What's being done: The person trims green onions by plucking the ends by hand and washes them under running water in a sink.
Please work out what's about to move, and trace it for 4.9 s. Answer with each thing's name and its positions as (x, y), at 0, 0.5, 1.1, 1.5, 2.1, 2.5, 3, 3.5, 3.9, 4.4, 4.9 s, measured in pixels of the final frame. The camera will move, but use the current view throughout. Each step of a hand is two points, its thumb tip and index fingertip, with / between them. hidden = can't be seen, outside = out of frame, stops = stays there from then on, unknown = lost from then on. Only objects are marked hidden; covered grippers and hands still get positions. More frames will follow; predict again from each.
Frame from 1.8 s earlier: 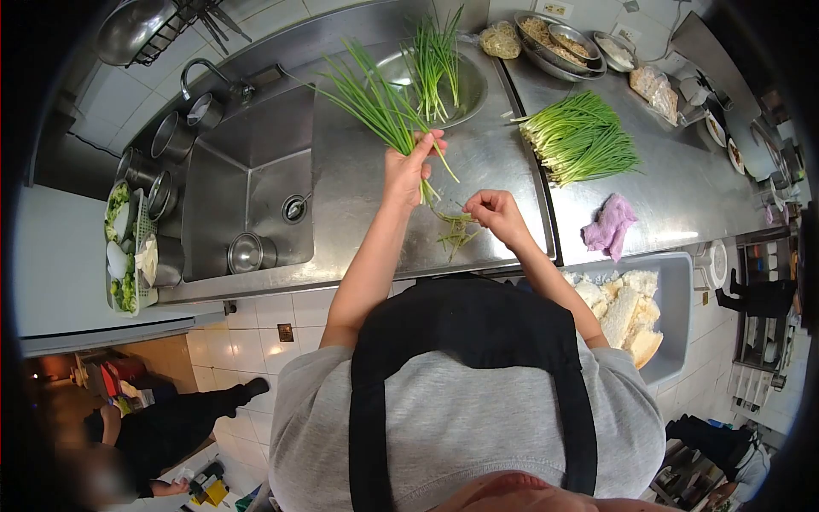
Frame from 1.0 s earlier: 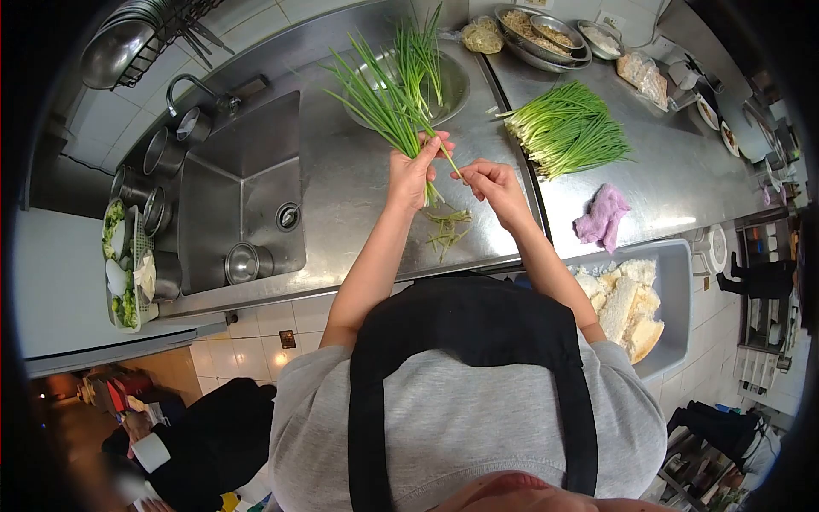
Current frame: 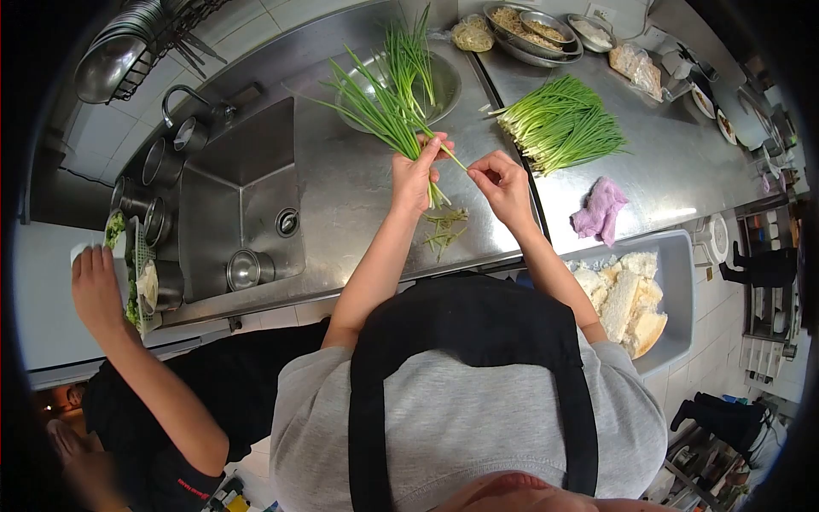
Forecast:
bunch of green onions: (394, 123) (386, 125) (427, 116) (451, 116) (487, 121) (499, 120) (502, 128) (472, 108) (508, 115) (462, 75) (513, 99)
left hand: (438, 137)/(443, 137) (426, 137)/(432, 140) (468, 153)/(472, 148) (493, 164)/(489, 157) (518, 167)/(514, 160) (525, 166)/(520, 160) (530, 174)/(525, 168) (496, 136)/(492, 137) (532, 160)/(524, 158) (505, 113)/(495, 110) (540, 143)/(533, 139)
right hand: (474, 173)/(475, 171) (483, 187)/(487, 190) (484, 186)/(479, 191) (509, 182)/(497, 186) (525, 187)/(519, 189) (529, 189)/(526, 192) (532, 189)/(531, 195) (495, 213)/(493, 200) (524, 174)/(520, 179) (532, 176)/(532, 181) (539, 162)/(534, 164)

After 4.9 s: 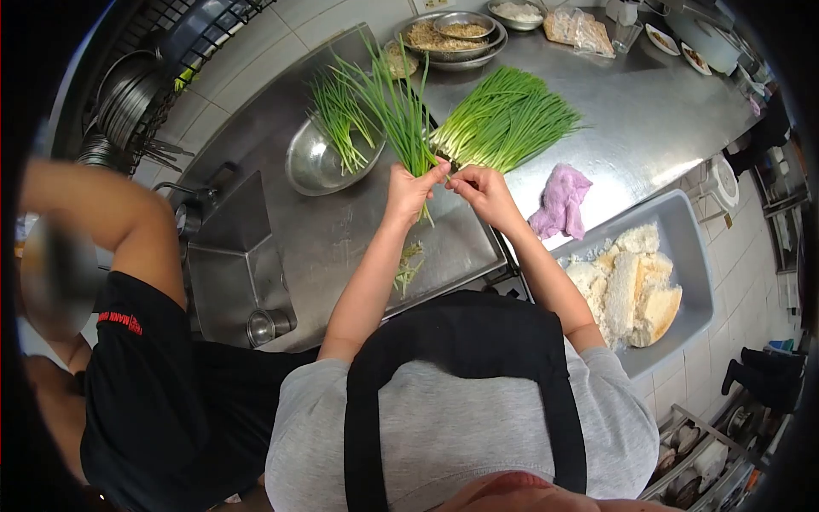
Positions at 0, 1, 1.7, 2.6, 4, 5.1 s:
bunch of green onions: (407, 132) (364, 155) (343, 161) (331, 165) (357, 168) (345, 161)
single green onion: hidden hidden hidden hidden (514, 136) (461, 151)
left hand: (448, 165)/(442, 162) (419, 183)/(414, 180) (391, 184)/(389, 182) (375, 186)/(378, 187) (405, 187)/(405, 184) (381, 177)/(379, 178)
right hand: (455, 183)/(454, 186) (457, 175)/(454, 177) (444, 197)/(445, 199) (426, 239)/(428, 229) (497, 164)/(506, 160) (472, 196)/(474, 198)

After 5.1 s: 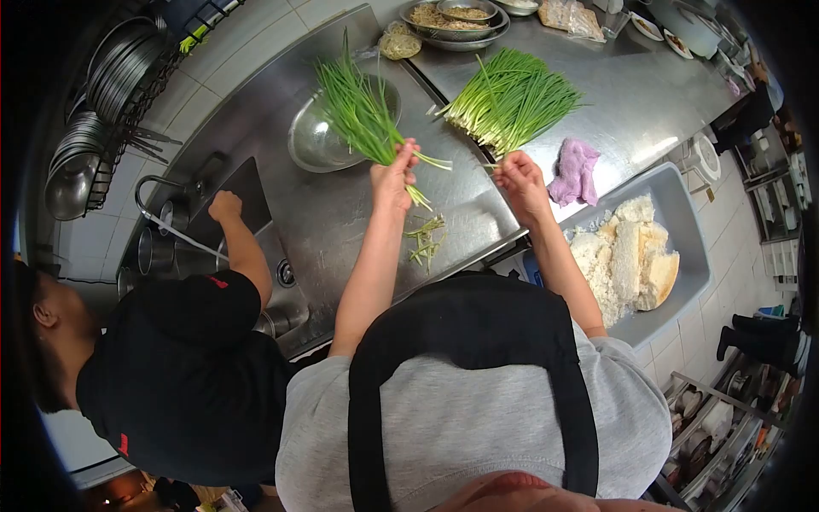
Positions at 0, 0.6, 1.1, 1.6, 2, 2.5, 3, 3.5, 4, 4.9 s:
bunch of green onions: (371, 128) (395, 131) (384, 133) (383, 134) (374, 140) (329, 166) (287, 206) (205, 258) (171, 261) (162, 242)
single green onion: (494, 118) (438, 144) hidden hidden hidden hidden hidden hidden hidden hidden
left hand: (411, 144)/(407, 146) (431, 154)/(428, 149) (431, 157)/(423, 150) (424, 172)/(423, 160) (423, 167)/(420, 161) (373, 173)/(371, 176) (327, 199)/(327, 201) (229, 244)/(232, 250) (187, 255)/(190, 259) (175, 232)/(176, 232)
right hand: (506, 161)/(507, 163) (462, 179)/(459, 177) (461, 175)/(461, 176) (446, 180)/(441, 191) (437, 181)/(434, 189) (401, 180)/(410, 185) (352, 202)/(359, 209) (268, 235)/(278, 236) (211, 253)/(214, 259) (191, 211)/(193, 212)

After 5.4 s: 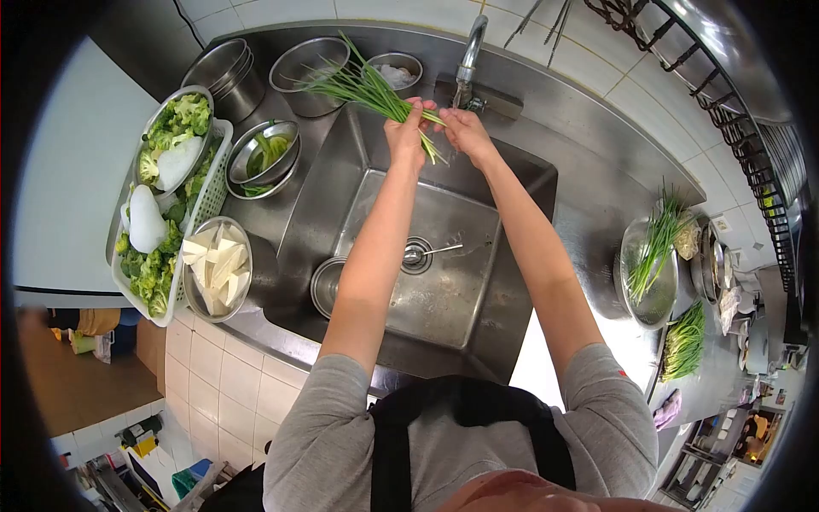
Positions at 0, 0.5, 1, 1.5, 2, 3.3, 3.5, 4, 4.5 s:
bunch of green onions: (381, 97) (404, 87) (381, 97) (384, 97) (391, 94) (386, 123) (386, 127) (392, 110) (385, 109)
metal faucet handle: (475, 104) (475, 104) (475, 104) (475, 104) (475, 104) hidden hidden hidden (516, 98)
left hand: (419, 103)/(419, 99) (435, 86)/(439, 93) (424, 96)/(422, 93) (419, 95)/(420, 96) (437, 101)/(438, 104) (417, 120)/(421, 123) (418, 121)/(420, 123) (429, 111)/(433, 113) (434, 115)/(429, 112)
right hand: (442, 116)/(438, 124) (456, 119)/(454, 120) (443, 110)/(439, 114) (447, 110)/(445, 128) (467, 109)/(447, 112) (440, 99)/(439, 100) (455, 93)/(453, 94) (451, 118)/(448, 113) (489, 99)/(488, 96)

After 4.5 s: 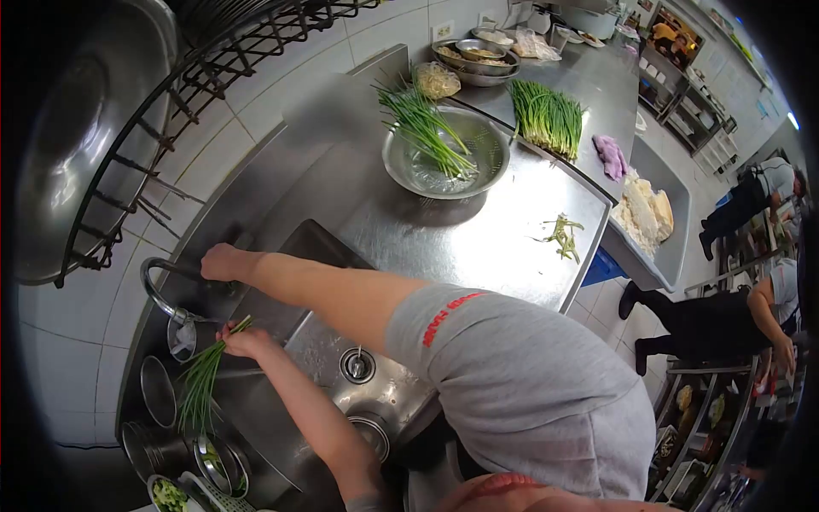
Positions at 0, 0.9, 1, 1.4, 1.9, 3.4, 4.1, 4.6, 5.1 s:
bunch of green onions: (205, 369) (394, 398) (423, 375) (610, 246) (680, 222) (696, 220) (654, 238) (646, 242) (543, 195)
metal faucet handle: (215, 265) (225, 283) stops
left hand: (221, 329)/(218, 331) (401, 376)/(405, 376) (444, 347)/(444, 347) (615, 255)/(612, 256) (687, 256)/(684, 259) (682, 272)/(676, 260) (674, 251)/(673, 253) (664, 246)/(666, 258) (537, 170)/(541, 186)
right hand: (220, 274)/(218, 271) (495, 319)/(480, 302) (574, 293)/(570, 274) (666, 343)/(667, 338) (616, 450)/(614, 451) (691, 246)/(684, 257) (663, 262)/(664, 261) (660, 282)/(665, 277) (635, 275)/(633, 269)

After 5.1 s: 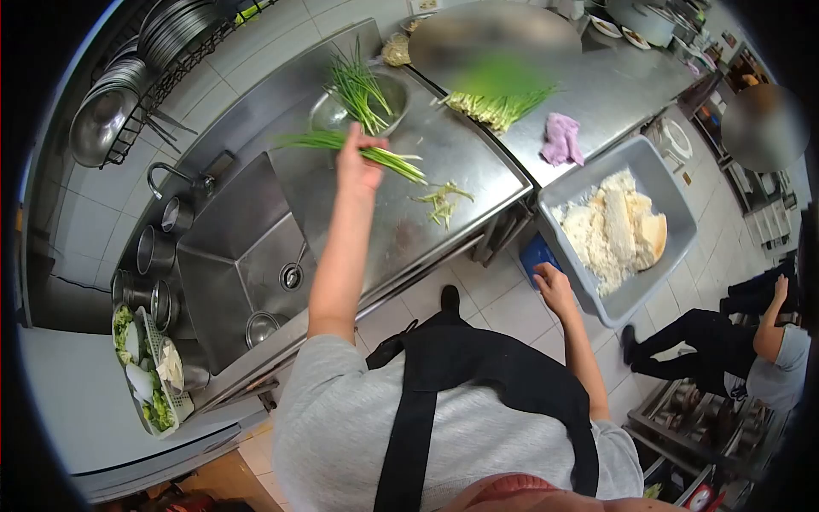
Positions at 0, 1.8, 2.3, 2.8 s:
bunch of green onions: (352, 145) (352, 103) stops
left hand: (355, 124)/(359, 137) (466, 151)/(468, 142) (449, 159)/(442, 146) (429, 174)/(423, 162)
right hand: (536, 277)/(538, 269) (516, 152)/(515, 144) (529, 132)/(531, 130) (503, 112)/(513, 120)

